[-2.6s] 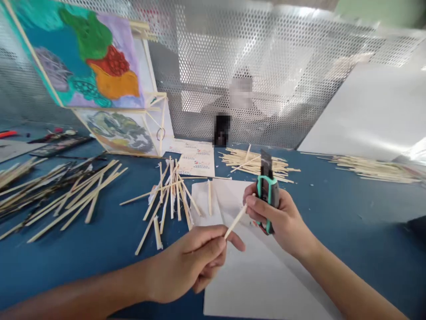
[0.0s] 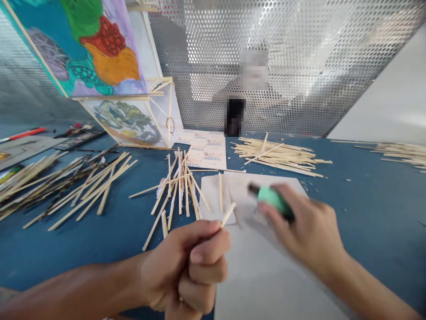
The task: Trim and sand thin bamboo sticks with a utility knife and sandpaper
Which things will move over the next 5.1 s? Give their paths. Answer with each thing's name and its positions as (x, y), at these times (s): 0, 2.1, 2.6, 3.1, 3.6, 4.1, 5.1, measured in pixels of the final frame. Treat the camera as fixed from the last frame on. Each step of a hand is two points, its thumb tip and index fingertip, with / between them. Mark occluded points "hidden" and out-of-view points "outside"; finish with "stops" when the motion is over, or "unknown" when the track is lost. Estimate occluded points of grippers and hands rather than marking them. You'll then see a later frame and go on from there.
green and black utility knife: (274, 201) (285, 203) (285, 203) (285, 203) (285, 190) (296, 179) (291, 166)
thin bamboo stick: (220, 228) (255, 215) (236, 206) (253, 221) (229, 245) (217, 244) (227, 228)
left hand: (224, 227)/(190, 259) (229, 231)/(233, 220) (217, 210)/(221, 213) outside (228, 229)/(234, 247) (229, 227)/(225, 252) (224, 211)/(218, 234)

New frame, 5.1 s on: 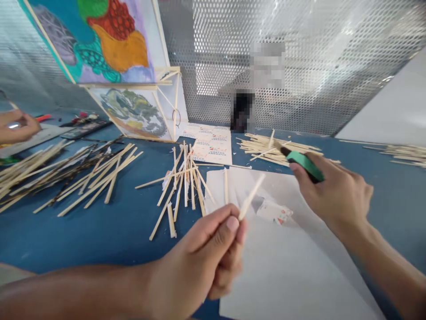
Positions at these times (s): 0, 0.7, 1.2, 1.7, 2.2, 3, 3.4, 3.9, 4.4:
green and black utility knife: (304, 164) (270, 216) (266, 216) (308, 167) (304, 184) (284, 183) (264, 191) (295, 172) (302, 183)
thin bamboo stick: (238, 222) (232, 223) (225, 221) (230, 218) (246, 231) (219, 220) (220, 204) (228, 217) (247, 231)
left hand: (236, 205)/(227, 228) (235, 221)/(232, 247) (233, 210)/(230, 236) (232, 213)/(230, 242) (247, 230)/(248, 257) (231, 203)/(228, 221) (230, 194)/(223, 212) (235, 210)/(232, 235) (247, 227)/(251, 253)
right hand: (289, 173)/(294, 163) (260, 217)/(263, 195) (259, 225)/(260, 199) (300, 165)/(305, 164) (269, 215)/(261, 208) (285, 192)/(280, 174) (263, 201)/(259, 180) (291, 171)/(293, 169) (277, 199)/(267, 204)

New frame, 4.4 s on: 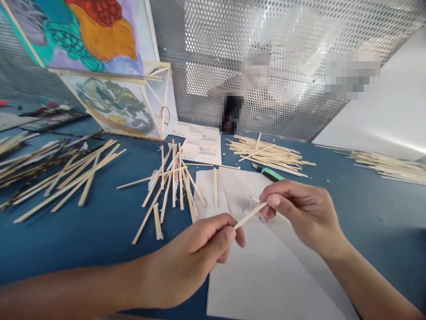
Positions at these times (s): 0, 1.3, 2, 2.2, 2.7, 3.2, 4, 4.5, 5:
thin bamboo stick: (236, 228) (232, 224) (230, 216) (230, 217) (233, 215) (228, 209) (232, 216) stops
small folded white sandpaper piece: (261, 212) (257, 200) (247, 210) (247, 205) (249, 213) (258, 196) (247, 212) (258, 202) (246, 214)
left hand: (237, 223)/(240, 249) (235, 225)/(239, 243) (229, 214)/(227, 243) (229, 213)/(226, 241) (233, 213)/(225, 236) (231, 210)/(220, 234) (231, 211)/(223, 237) stops
right hand: (265, 196)/(255, 201) (244, 208)/(240, 210) (243, 205)/(255, 235) (244, 199)/(256, 231) (247, 202)/(251, 229) (254, 190)/(264, 215) stops

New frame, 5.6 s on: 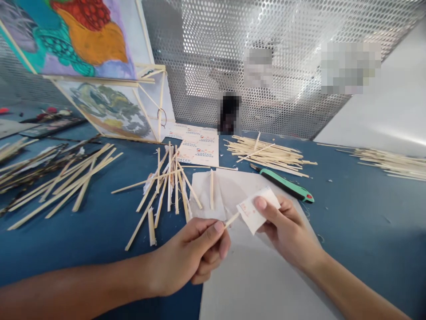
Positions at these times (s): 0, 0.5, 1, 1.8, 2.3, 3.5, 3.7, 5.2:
thin bamboo stick: (228, 223) (227, 225) (226, 214) (226, 220) (231, 223) (226, 218) (228, 220) (236, 221)
small folded white sandpaper piece: (258, 210) (242, 226) (246, 210) (242, 222) (272, 205) (254, 202) (254, 210) (257, 214)
left hand: (228, 218)/(219, 253) (228, 220)/(218, 249) (225, 214)/(217, 240) (225, 220)/(217, 247) (229, 228)/(220, 256) (227, 217)/(225, 246) (231, 218)/(229, 243) (231, 224)/(219, 255)
right hand: (254, 198)/(258, 222) (243, 208)/(247, 229) (245, 196)/(253, 218) (241, 209)/(255, 231) (259, 205)/(279, 227) (247, 201)/(262, 228) (247, 198)/(263, 223) (256, 201)/(263, 228)

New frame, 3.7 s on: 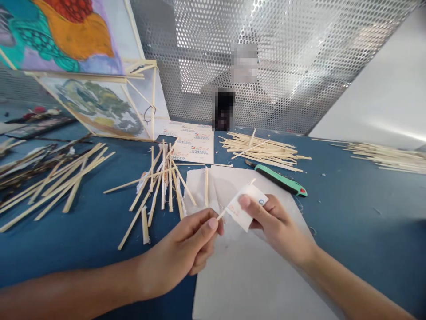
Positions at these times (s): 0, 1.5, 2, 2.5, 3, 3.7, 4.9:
thin bamboo stick: (220, 216) (228, 217) (226, 211) (224, 212) (224, 210) (223, 208) (189, 245)
small folded white sandpaper piece: (246, 205) (248, 210) (263, 187) (298, 174) (272, 189) (265, 206) (262, 187)
left hand: (223, 214)/(221, 239) (222, 220)/(210, 251) (223, 215)/(210, 242) (215, 218)/(199, 249) (209, 216)/(194, 247) (212, 217)/(208, 240) (200, 210)/(200, 247)
right hand: (239, 193)/(255, 218) (247, 196)/(255, 223) (270, 171)/(285, 197) (283, 174)/(295, 204) (255, 196)/(268, 207) (259, 201)/(243, 200) (261, 181)/(241, 185)

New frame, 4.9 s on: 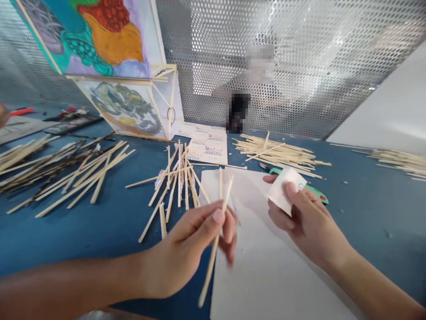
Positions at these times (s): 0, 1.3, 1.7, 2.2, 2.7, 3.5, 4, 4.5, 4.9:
thin bamboo stick: (216, 240) (236, 221) (235, 217) (233, 224) (234, 218) (233, 211) (236, 214) (237, 221) (235, 227)
small folded white sandpaper piece: (286, 189) (254, 214) (264, 194) (251, 220) (268, 187) (278, 178) (252, 204) (270, 202) (254, 222)
left hand: (226, 207)/(225, 243) (241, 219)/(234, 243) (239, 217)/(229, 242) (235, 225)/(234, 247) (233, 223)/(231, 250) (233, 221)/(229, 248) (235, 223)/(231, 247) (237, 226)/(232, 250) (230, 227)/(229, 253)
right hand: (285, 182)/(261, 186) (253, 200)/(271, 225) (255, 196)/(272, 224) (254, 195)/(272, 226) (256, 195)/(275, 228) (267, 186)/(281, 218) (249, 206)/(277, 233) (261, 196)/(280, 227) (257, 205)/(277, 235)

